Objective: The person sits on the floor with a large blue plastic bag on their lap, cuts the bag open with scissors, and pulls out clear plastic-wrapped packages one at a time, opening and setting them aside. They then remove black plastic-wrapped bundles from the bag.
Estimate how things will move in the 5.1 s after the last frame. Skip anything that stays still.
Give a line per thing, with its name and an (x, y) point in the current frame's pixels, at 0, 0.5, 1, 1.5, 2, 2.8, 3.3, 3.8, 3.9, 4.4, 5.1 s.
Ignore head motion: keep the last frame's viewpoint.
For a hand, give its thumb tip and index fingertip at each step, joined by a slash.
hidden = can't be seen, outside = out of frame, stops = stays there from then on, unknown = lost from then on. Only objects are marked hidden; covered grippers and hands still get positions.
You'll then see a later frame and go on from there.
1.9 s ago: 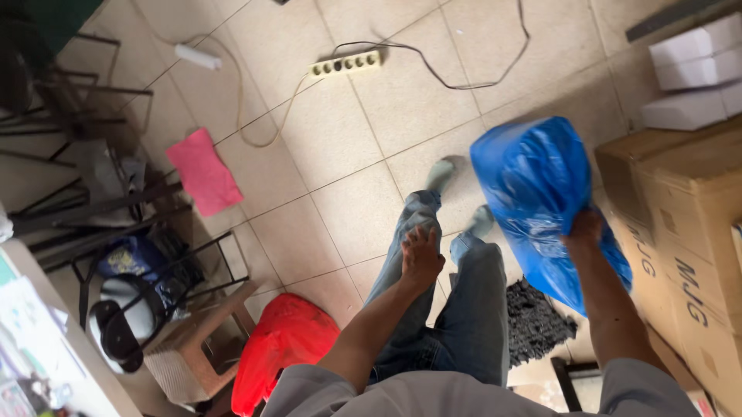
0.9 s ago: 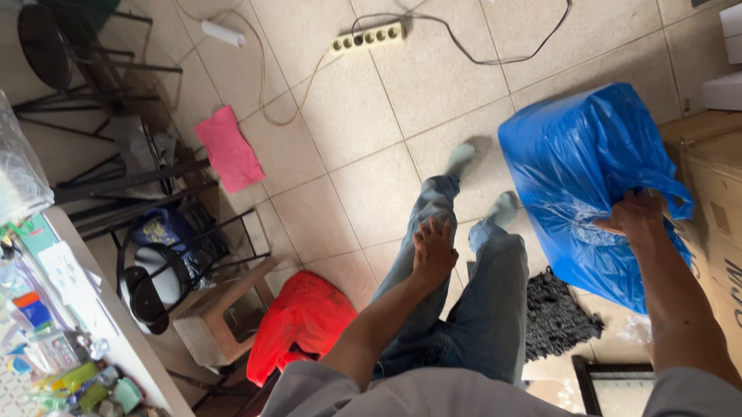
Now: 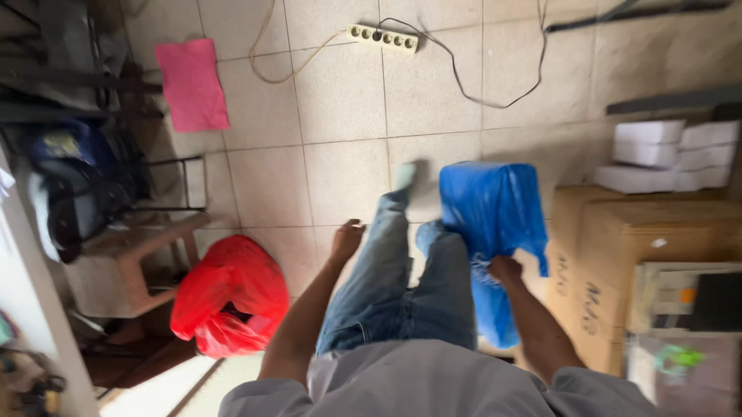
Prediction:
large blue plastic bag: (493, 226) (441, 228) (306, 137) outside outside outside outside outside outside outside outside
left hand: (376, 215)/(370, 208) (198, 165)/(238, 152) outside outside outside outside outside outside outside unknown
right hand: (480, 263)/(489, 263) (415, 286)/(431, 282) (295, 202)/(326, 212) (201, 25)/(231, 28) outside outside outside outside outside outside outside

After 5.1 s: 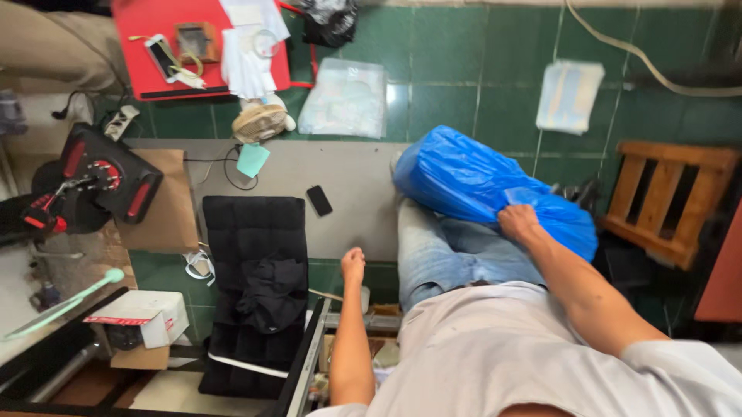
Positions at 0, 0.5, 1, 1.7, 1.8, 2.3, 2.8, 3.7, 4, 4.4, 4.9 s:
large blue plastic bag: (487, 191) (494, 181) (505, 114) (493, 130) (486, 129) (479, 110) (483, 119) (468, 99) (468, 108) (479, 118) (480, 120)
yellow-handled scissors: (511, 206) (511, 206) (511, 206) (511, 206) (511, 206) (511, 206) (511, 206) (511, 206) (518, 207) (519, 208) (543, 199)
left hand: (360, 240)/(363, 250) (389, 262)/(386, 259) (392, 249)/(389, 245) (472, 131)/(471, 110) (472, 125)/(470, 105) (465, 119)/(465, 101) (473, 109)/(473, 99) (452, 103)/(438, 110) (451, 102)/(443, 96) (460, 107)/(458, 105) (474, 106)/(469, 104)
right hand: (502, 217)/(503, 220) (510, 216)/(515, 214) (509, 146)/(509, 150) (478, 154)/(482, 128) (489, 162)/(513, 135) (482, 163)/(505, 146) (500, 148)/(502, 143) (503, 214)/(502, 213) (503, 202)/(501, 205) (500, 205)/(506, 201) (526, 193)/(532, 188)

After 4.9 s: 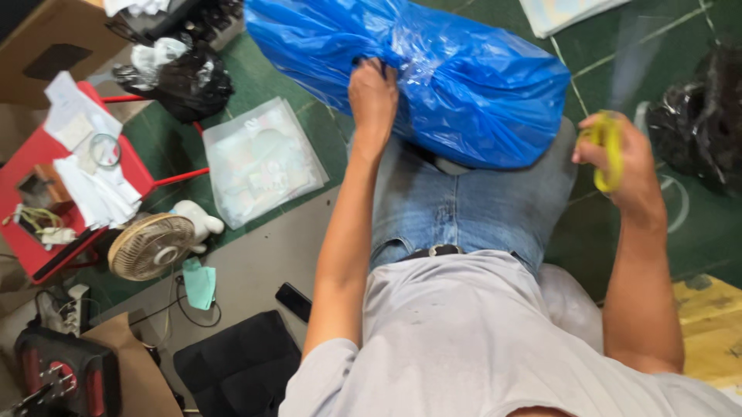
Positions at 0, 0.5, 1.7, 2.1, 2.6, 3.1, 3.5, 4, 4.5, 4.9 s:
large blue plastic bag: (415, 75) (416, 73) (413, 69) (412, 68) (411, 63) (410, 63) (411, 59) stops
yellow-handled scissors: (610, 133) (474, 70) (492, 115) (488, 102) (483, 95) (478, 97) (482, 95) (478, 72) stops
left hand: (389, 60)/(382, 63) (387, 54)/(395, 62) (419, 94)/(391, 89) (413, 100)/(387, 96) (411, 100)/(387, 89) (409, 99)/(385, 87) (407, 99)/(383, 85) (405, 71)/(385, 83) (408, 74)/(389, 82) (409, 74)/(392, 78)
right hand: (580, 147)/(589, 130) (458, 91)/(466, 74) (492, 145)/(486, 153) (484, 136)/(482, 150) (477, 133)/(483, 145) (470, 135)/(472, 140) (474, 134)/(471, 141) (471, 113)/(477, 125) (476, 112)/(482, 123) (477, 109)/(490, 116)

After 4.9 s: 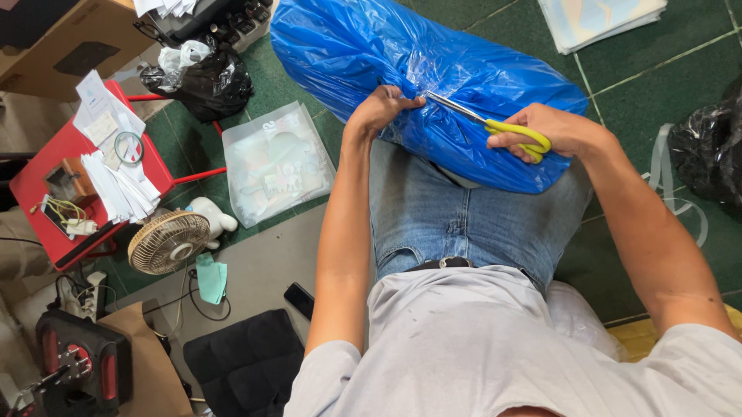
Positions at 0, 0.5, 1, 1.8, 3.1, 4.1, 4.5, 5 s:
yellow-handled scissors: (492, 124) (490, 120) (487, 122) (484, 118) (482, 113) (478, 117) stops
right hand: (490, 144)/(501, 151) (489, 141)/(505, 149) (488, 146)/(489, 144) (484, 137)/(488, 140) (481, 140)/(478, 129) (479, 141)/(479, 134) (476, 139)/(480, 137) (471, 140)/(472, 127)

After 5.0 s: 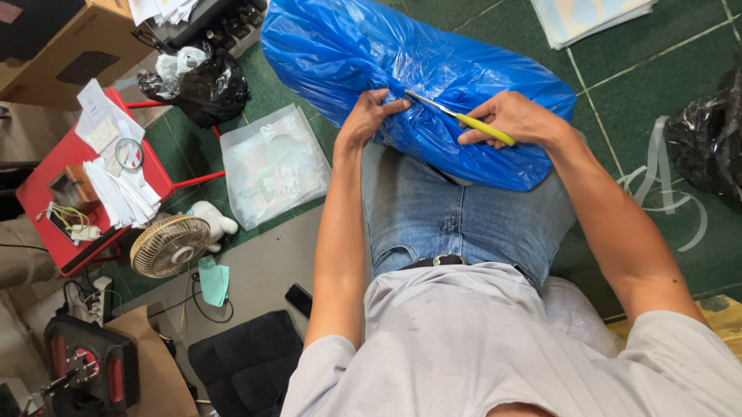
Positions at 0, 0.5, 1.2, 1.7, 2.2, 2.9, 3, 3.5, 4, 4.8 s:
yellow-handled scissors: (463, 118) (465, 114) (482, 92) (542, 79) (470, 92) (474, 117) (474, 124) (466, 117) (464, 106) (474, 97)
left hand: (408, 103)/(408, 99) (409, 103)/(411, 102) (403, 90)/(403, 104) (396, 82)/(404, 89) (406, 76)/(402, 94) (411, 95)/(418, 94) (410, 97)/(417, 96) (407, 97)/(415, 96) (415, 96)/(422, 88) (418, 97)/(413, 91)
right hand: (461, 141)/(462, 128) (465, 138)/(465, 128) (478, 119)/(470, 106) (559, 104)/(496, 82) (471, 105)/(441, 98) (472, 132)/(461, 129) (474, 142)/(468, 139) (463, 134)/(470, 139) (462, 126)/(469, 124) (478, 125)/(481, 103)

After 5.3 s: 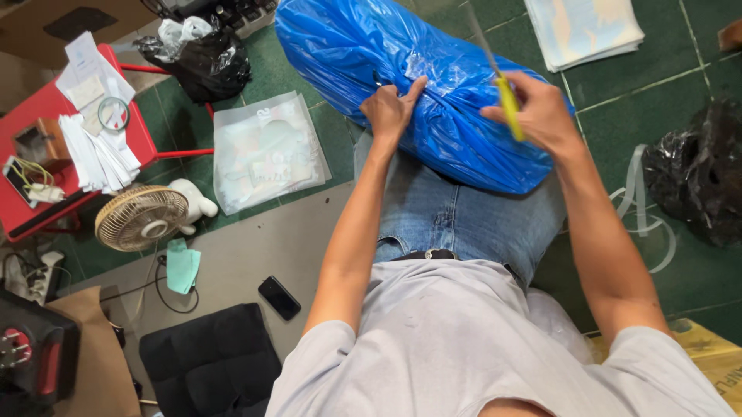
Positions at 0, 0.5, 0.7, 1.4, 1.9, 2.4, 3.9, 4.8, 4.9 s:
yellow-handled scissors: (501, 83) (447, 55) (460, 52) (448, 49) (490, 59) (538, 75) (548, 270) (548, 270) hidden
left hand: (421, 80)/(397, 106) (414, 87)/(404, 100) (412, 92)/(404, 107) (415, 85)/(410, 68) (425, 87)/(392, 67) (419, 91)/(391, 69) (424, 78)/(427, 88) (455, 106)/(431, 92) (442, 110)/(419, 97)
right hand: (482, 118)/(496, 86) (426, 69)/(443, 44) (432, 70)/(446, 49) (425, 68)/(443, 48) (453, 67)/(479, 57) (502, 84)/(522, 78) (598, 178)/(592, 181) (435, 99)/(437, 84) (432, 105)/(442, 101)

